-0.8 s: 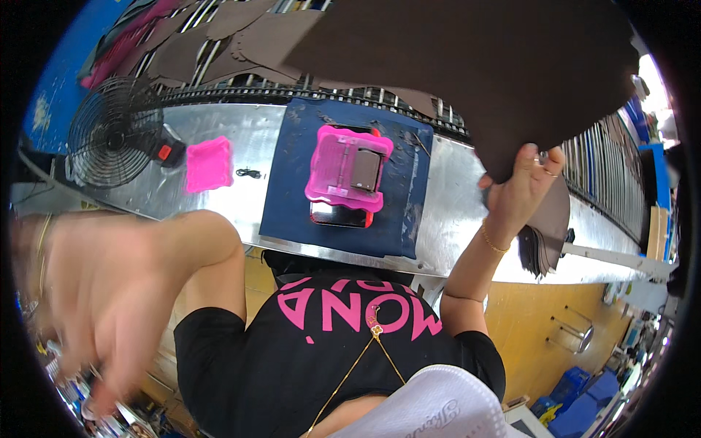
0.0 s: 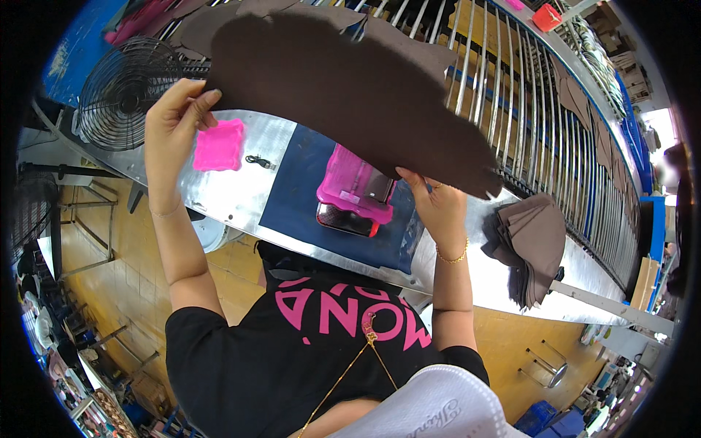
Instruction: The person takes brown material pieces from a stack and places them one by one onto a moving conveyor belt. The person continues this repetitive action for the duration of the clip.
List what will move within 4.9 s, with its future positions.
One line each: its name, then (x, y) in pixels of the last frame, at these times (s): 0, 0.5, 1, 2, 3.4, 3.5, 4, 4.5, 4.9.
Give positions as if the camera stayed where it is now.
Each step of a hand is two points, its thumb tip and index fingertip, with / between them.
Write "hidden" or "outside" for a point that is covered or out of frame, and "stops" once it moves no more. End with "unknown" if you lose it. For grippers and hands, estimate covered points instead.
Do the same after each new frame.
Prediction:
brown scalloped material piece: (350, 99) (449, 194) (529, 209) (403, 64) (382, 52) stops
brown scalloped material piece: (540, 235) (540, 235) (540, 235) (540, 235) (392, 116) (404, 153) (535, 217) (512, 155) outside
left hand: (213, 97)/(215, 90) (343, 147)/(345, 140) (506, 186)/(519, 144) (370, 51)/(358, 42) (272, 122)/(274, 118) (301, 130)/(302, 128) (429, 203)/(441, 182) (473, 112)/(469, 106) (331, 18)/(327, 15)
right hand: (409, 175)/(401, 157) (464, 233)/(467, 223) (554, 272)/(556, 266) (544, 287)/(552, 289) (426, 199)/(430, 197) (437, 216)/(440, 211) (552, 291)/(555, 287) (598, 252)/(613, 244) (558, 268)/(565, 269)

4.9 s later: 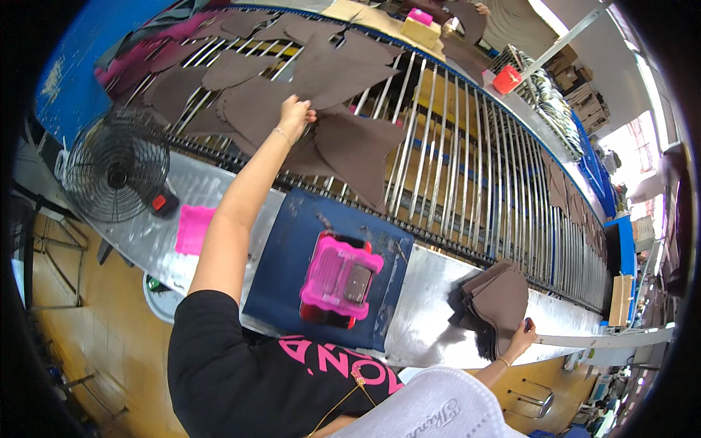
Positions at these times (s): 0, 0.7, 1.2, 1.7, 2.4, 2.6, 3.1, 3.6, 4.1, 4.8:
brown scalloped material piece: (334, 72) (316, 85) stops
brown scalloped material piece: (503, 299) (505, 294) (558, 283) (389, 179) (392, 265) (448, 300) (468, 199) (435, 193) stops
brown scalloped material piece: hidden hidden (509, 309) (509, 309) (509, 309) (509, 309) (509, 309) (509, 309) (506, 300) (464, 251)
left hand: (309, 102)/(305, 97) (301, 82)/(291, 89) (360, 154)/(367, 139) (269, 168)/(270, 168) (295, 240)/(297, 238) (349, 268)/(351, 259) (366, 253)/(377, 217) (274, 223)/(264, 212) (311, 227)/(299, 224) (328, 222)/(324, 175)
right hand: (523, 320)/(531, 319) (507, 330)/(520, 330) (543, 318)/(547, 309) (396, 271)/(402, 267) (421, 306)/(422, 301) (459, 324)/(463, 319) (492, 241)/(495, 234) (490, 241)/(497, 237) (502, 334)/(509, 340) (483, 279)/(502, 268)

